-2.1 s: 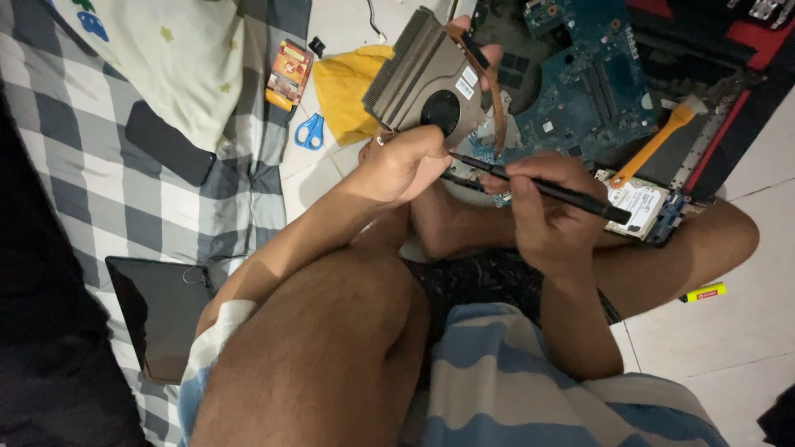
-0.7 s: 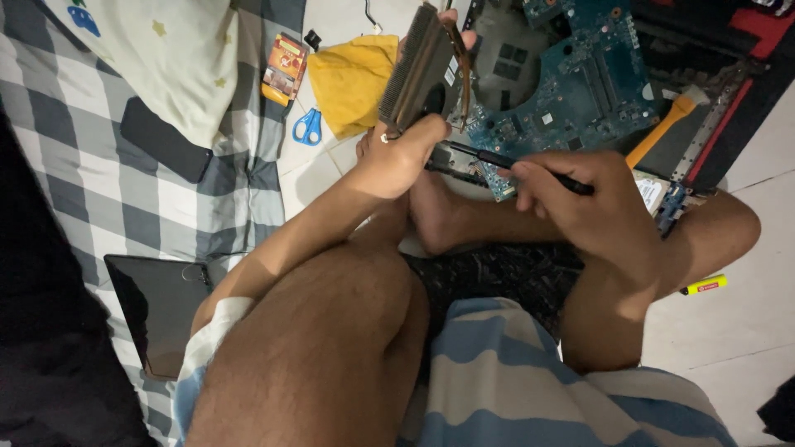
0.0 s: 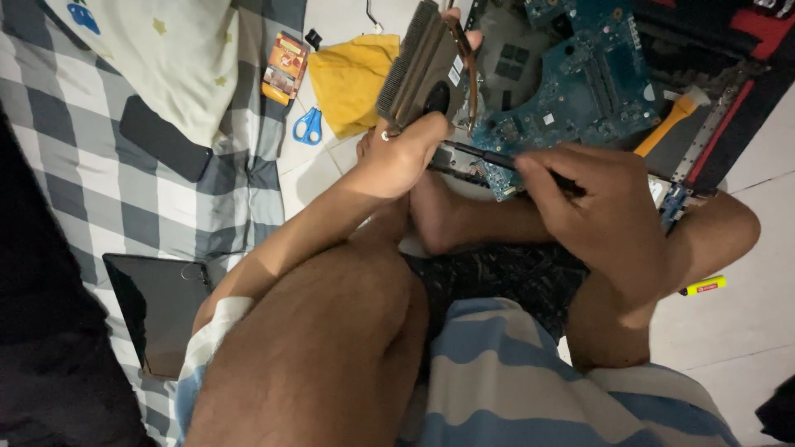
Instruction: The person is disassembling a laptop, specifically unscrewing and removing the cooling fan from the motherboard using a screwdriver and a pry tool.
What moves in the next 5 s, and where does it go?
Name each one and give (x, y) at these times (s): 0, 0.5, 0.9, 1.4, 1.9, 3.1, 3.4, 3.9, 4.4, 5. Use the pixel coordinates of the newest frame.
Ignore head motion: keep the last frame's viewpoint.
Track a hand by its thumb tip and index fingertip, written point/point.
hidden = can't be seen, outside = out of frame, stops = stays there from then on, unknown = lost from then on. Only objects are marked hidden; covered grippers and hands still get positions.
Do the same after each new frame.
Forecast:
black screwdriver: (512, 164) (513, 164) (513, 163) (508, 163) (507, 166) (500, 165) (500, 163) (502, 161) (504, 162) (532, 153)
left hand: (435, 124)/(441, 134) (437, 126)/(439, 143) (436, 127)/(438, 142) (437, 127)/(437, 141) (431, 127)/(435, 144) (437, 128)/(432, 149) (436, 129)/(442, 139) (436, 131)/(435, 145) (436, 133)/(439, 145) (432, 135)/(429, 140)
right hand: (523, 168)/(520, 157) (519, 166)/(518, 160) (506, 175)/(512, 154) (501, 176)/(513, 159) (496, 177)/(507, 155) (489, 177)/(501, 160) (499, 165)/(502, 160) (498, 171)/(497, 149) (493, 178)/(498, 153) (519, 166)/(522, 139)

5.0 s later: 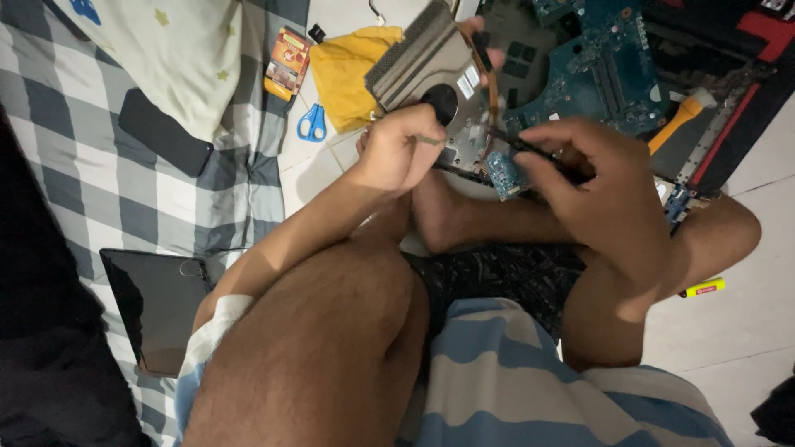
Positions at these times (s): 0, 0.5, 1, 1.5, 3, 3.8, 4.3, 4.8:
laptop cooling fan with heatsink and copper pipe: (429, 75) (449, 121) (443, 121) (461, 138) (479, 142) (472, 136) (469, 131) (453, 119)
black screwdriver: (537, 151) (537, 123) hidden hidden hidden hidden hidden hidden
left hand: (436, 132)/(433, 137) (437, 164)/(433, 171) (424, 165)/(477, 113) (443, 171)/(437, 174) (456, 164)/(446, 156) (465, 175)/(450, 168) (451, 171)/(433, 169) (439, 157)/(434, 152)
right hand: (523, 164)/(527, 137) (553, 131)/(560, 112) (554, 117)/(561, 104) (530, 98)/(538, 82) (560, 18)/(534, 3) unknown

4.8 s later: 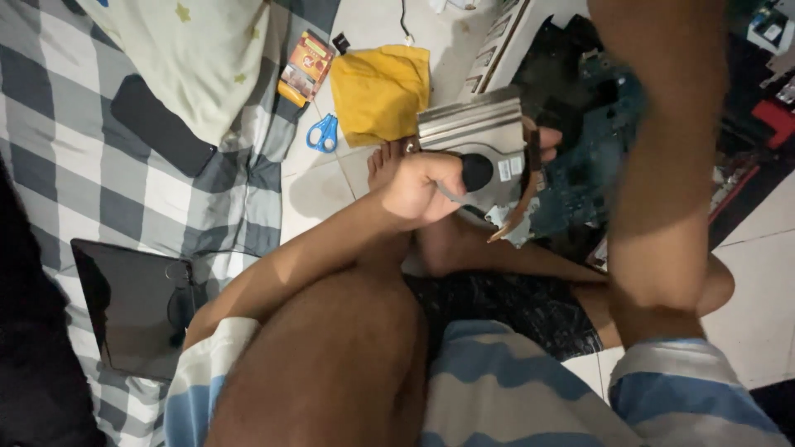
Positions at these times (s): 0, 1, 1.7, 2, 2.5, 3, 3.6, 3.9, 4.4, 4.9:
laptop cooling fan with heatsink and copper pipe: (476, 151) (556, 246) (651, 321) (675, 368) (629, 300) (645, 295) (711, 319) (700, 301) (696, 291) (682, 251)
black screwdriver: hidden (631, 246) (700, 313) (731, 343) (783, 393) (736, 430) (790, 436) (790, 415) outside (786, 370)
left hand: (455, 186)/(451, 181) (515, 298)/(530, 306) (599, 359)/(629, 362) (645, 396)/outside (609, 337)/(699, 270) (629, 318)/(697, 289) (678, 352)/outside (664, 340)/(781, 287) (666, 334)/(784, 278) (650, 333)/(692, 299)
right hand: (647, 16)/outside (601, 324)/(607, 264) (700, 335)/(710, 313) (656, 341)/(761, 334) outside outside/(733, 404) outside outside outside outside

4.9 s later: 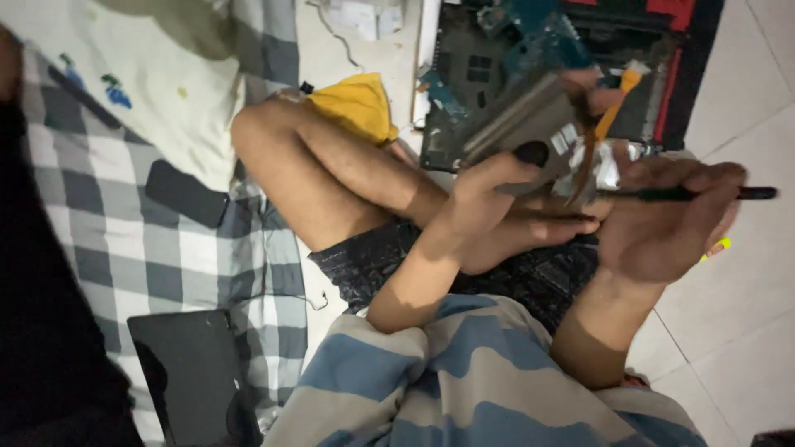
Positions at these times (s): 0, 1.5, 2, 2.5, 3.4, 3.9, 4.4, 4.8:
laptop cooling fan with heatsink and copper pipe: (528, 130) (566, 164) (476, 177) (443, 157) (444, 166) (444, 167) (446, 168) (451, 162)
black screwdriver: (677, 194) (643, 198) (558, 192) (585, 204) (584, 210) (587, 211) (540, 191) (535, 186)
yellow cloth: (356, 106) (345, 77) (350, 73) stops
left hand: (544, 212)/(564, 167) (348, 77)/(352, 62) (476, 204)/(464, 182) (465, 198)/(462, 178) (474, 210)/(463, 139) (481, 202)/(471, 127) (466, 198)/(457, 118) (461, 200)/(464, 115)
right hand: (718, 190)/(692, 192) (680, 199)/(660, 194) (581, 180)/(559, 183) (592, 200)/(590, 197) (585, 202)/(585, 198) (581, 207)/(584, 199) (588, 192)/(559, 182) (549, 193)/(554, 189)

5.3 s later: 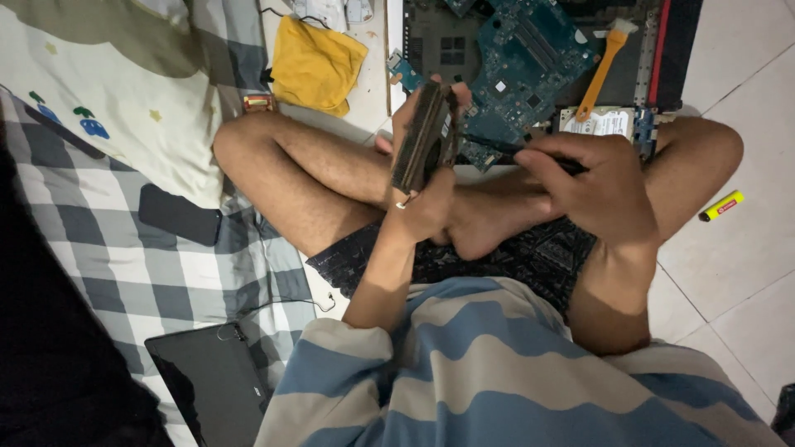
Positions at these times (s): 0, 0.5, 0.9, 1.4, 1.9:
black screwdriver: (522, 151) (535, 165) (533, 165) (531, 163) (527, 162)
left hand: (448, 169)/(433, 85) (450, 176)/(449, 149) (451, 189)/(449, 170) (448, 187)/(445, 162) (446, 186)/(440, 153)
right hand: (526, 163)/(527, 147) (523, 170)/(538, 159) (522, 167)/(542, 163) (518, 163)/(544, 158) (523, 158)/(540, 166)

